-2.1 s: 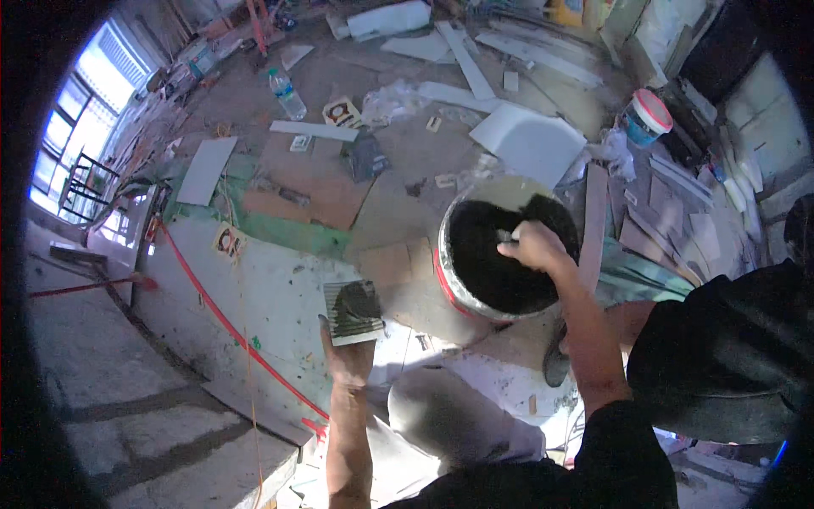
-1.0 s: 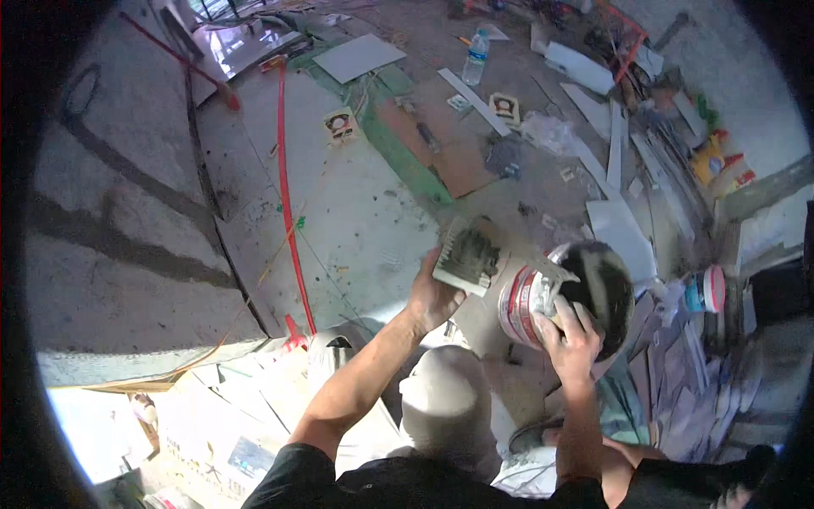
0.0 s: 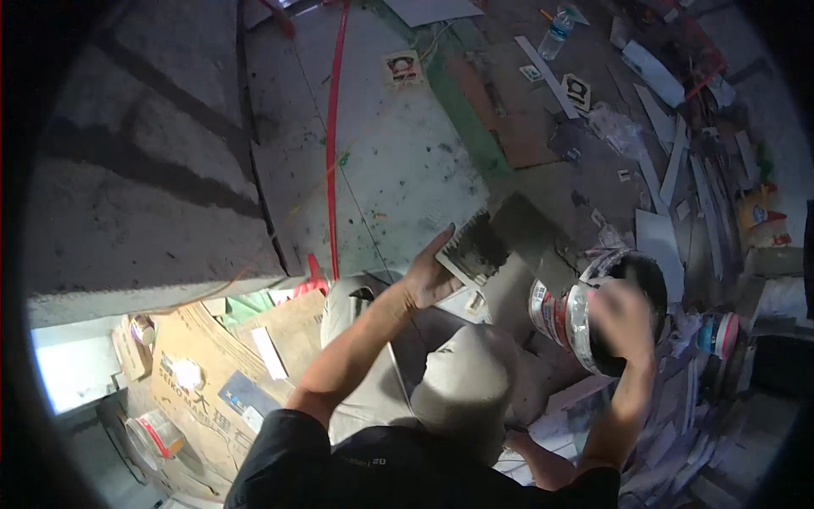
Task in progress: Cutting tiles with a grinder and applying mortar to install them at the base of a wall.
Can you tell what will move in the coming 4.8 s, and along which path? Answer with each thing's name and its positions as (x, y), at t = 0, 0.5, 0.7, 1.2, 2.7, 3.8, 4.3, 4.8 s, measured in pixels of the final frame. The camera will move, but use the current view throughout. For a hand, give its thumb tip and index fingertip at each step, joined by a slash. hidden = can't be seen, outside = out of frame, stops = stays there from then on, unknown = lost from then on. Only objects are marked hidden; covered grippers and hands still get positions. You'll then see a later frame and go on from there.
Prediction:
small square tile: (474, 252) (478, 270) (460, 236) (426, 224) (248, 310) (273, 259) stops
metal mortar trowel: (538, 243) (520, 196) (516, 234) (541, 275) hidden hidden hidden hidden
left hand: (453, 227)/(488, 234) (458, 248)/(484, 255) (434, 222)/(465, 225) (406, 214)/(439, 209) (236, 311)/(248, 299) (264, 261)/(273, 251) (271, 263)/(281, 260) (277, 269)/(273, 256)
right hand: (594, 290)/(594, 287) (555, 254)/(566, 240) (561, 282)/(556, 283) (581, 324)/(586, 315) (430, 311)/(434, 304) (394, 311)/(403, 313) (391, 307)/(402, 312) (389, 304)/(402, 311)

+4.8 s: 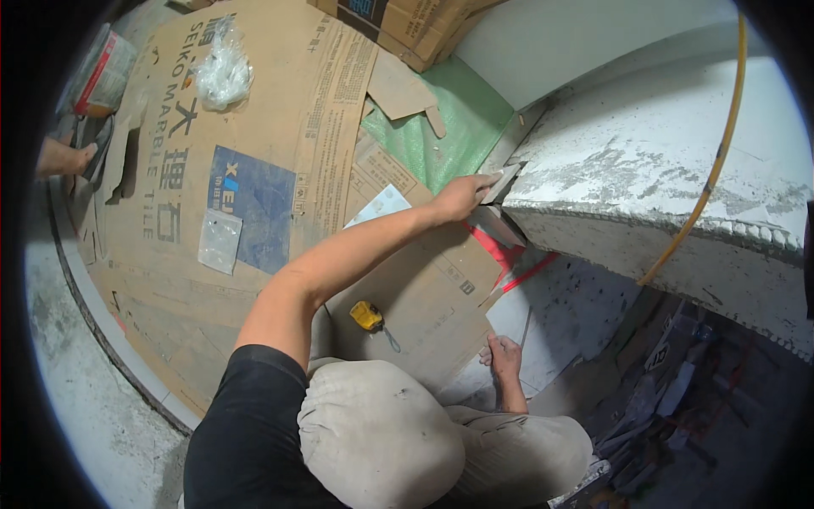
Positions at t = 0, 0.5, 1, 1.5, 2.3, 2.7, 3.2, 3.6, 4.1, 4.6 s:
left hand: (488, 188)/(499, 174) (491, 186)/(494, 175) (497, 190)/(497, 174) (496, 191)/(496, 181) (505, 182)/(505, 164) (508, 180)/(509, 159) (510, 182)/(509, 164) (508, 182)/(507, 161) (504, 180)/(504, 160) (492, 174)/(500, 157)
right hand: (490, 332)/(486, 344) (504, 295)/(513, 288) (501, 295)/(516, 281) (500, 296)/(515, 282) (497, 271)/(516, 268) (484, 222)/(527, 225) (486, 223)/(526, 229) (485, 224)/(524, 225) (482, 224)/(519, 225) (476, 220)/(517, 220)

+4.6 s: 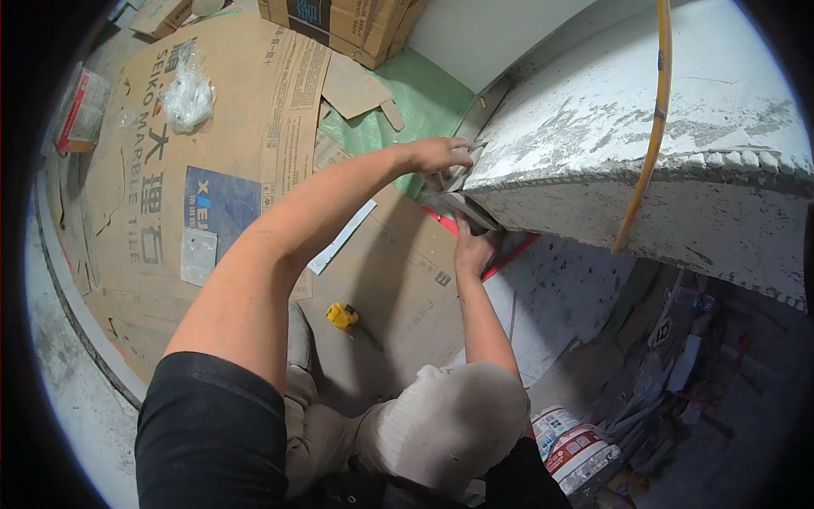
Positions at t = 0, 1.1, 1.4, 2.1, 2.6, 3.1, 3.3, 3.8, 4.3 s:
small square tile: (463, 165) (472, 165) (443, 170) (426, 181) stops
left hand: (457, 158)/(466, 140) (474, 163)/(474, 141) (456, 156)/(454, 154) (425, 177)/(430, 182) (436, 202)/(434, 192) (439, 207)/(435, 182) (435, 204)/(430, 177) stops
right hand: (449, 208)/(492, 204) (458, 211)/(499, 209) (468, 222)/(502, 214) (465, 245)/(482, 231) (484, 236)/(497, 219) (502, 220)/(500, 208) (500, 219)/(499, 205) (507, 213)/(507, 199) (517, 218)/(521, 199)

